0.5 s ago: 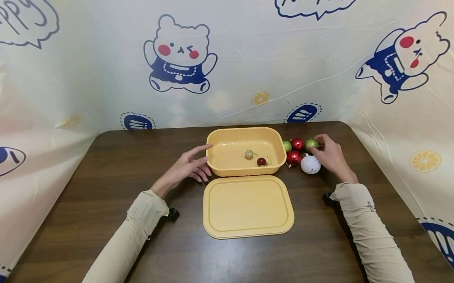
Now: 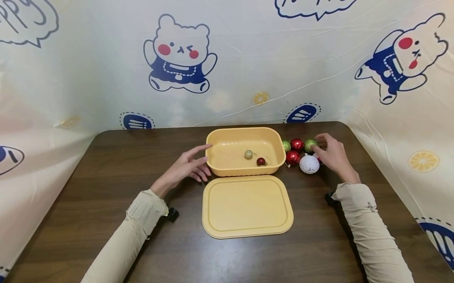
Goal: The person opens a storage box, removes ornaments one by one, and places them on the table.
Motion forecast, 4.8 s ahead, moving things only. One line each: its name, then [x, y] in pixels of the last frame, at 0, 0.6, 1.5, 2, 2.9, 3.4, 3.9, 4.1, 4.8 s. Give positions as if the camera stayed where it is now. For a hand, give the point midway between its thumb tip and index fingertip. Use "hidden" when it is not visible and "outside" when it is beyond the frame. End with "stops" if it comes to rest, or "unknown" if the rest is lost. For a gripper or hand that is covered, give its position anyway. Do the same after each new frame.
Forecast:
small gold ball ornament: hidden hidden hidden hidden hidden hidden [264, 149] [269, 146] [294, 141]
small dark red ball ornament: [261, 161] [261, 161] [261, 161] [261, 161] [255, 163] [251, 164] [248, 166] stops
right hand: [308, 142] [308, 135] [271, 135] [249, 150] [244, 163] [246, 159] [254, 150] [259, 144] [286, 138]

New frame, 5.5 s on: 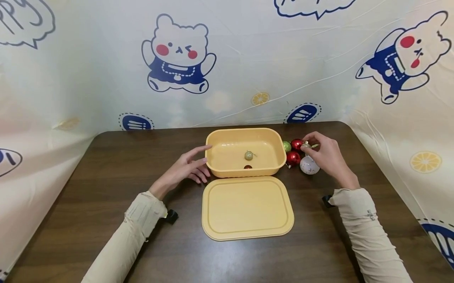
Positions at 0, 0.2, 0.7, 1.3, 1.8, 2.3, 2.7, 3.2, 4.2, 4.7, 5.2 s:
small gold ball ornament: [304, 147] [303, 148] [300, 154] stops
right hand: [297, 144] [295, 146] [293, 148] [293, 147] [288, 144] [279, 144] [271, 144] [257, 144] [240, 163] stops

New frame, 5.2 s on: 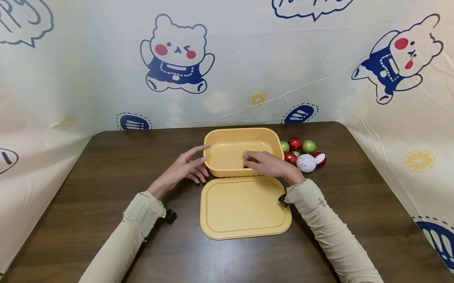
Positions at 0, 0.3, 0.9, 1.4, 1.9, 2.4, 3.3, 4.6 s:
small dark red ball ornament: [246, 166] [247, 166] [248, 165] [249, 162] [256, 158] [262, 157] [274, 152] [304, 148]
right hand: [238, 164] [239, 164] [238, 163] [240, 160] [247, 157] [253, 156] [267, 151] [298, 145]

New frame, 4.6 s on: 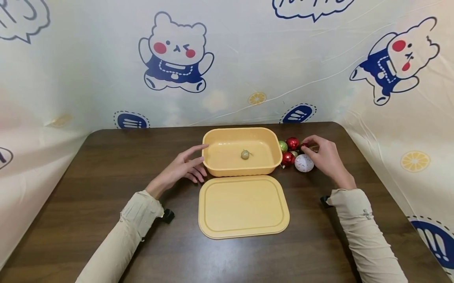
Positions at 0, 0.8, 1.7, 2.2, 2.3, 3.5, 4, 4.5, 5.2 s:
right hand: [297, 145] [297, 146] [287, 145] [267, 138] [262, 137] [235, 159] stops

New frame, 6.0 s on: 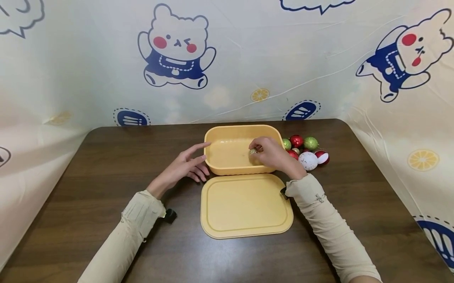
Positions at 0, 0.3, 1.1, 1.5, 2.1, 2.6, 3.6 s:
small gold glitter ball ornament: [253, 155] [258, 153] [268, 155] [276, 153] [299, 147] [308, 146] [301, 148]
right hand: [244, 153] [249, 153] [258, 155] [266, 154] [290, 146] [299, 145] [299, 145]

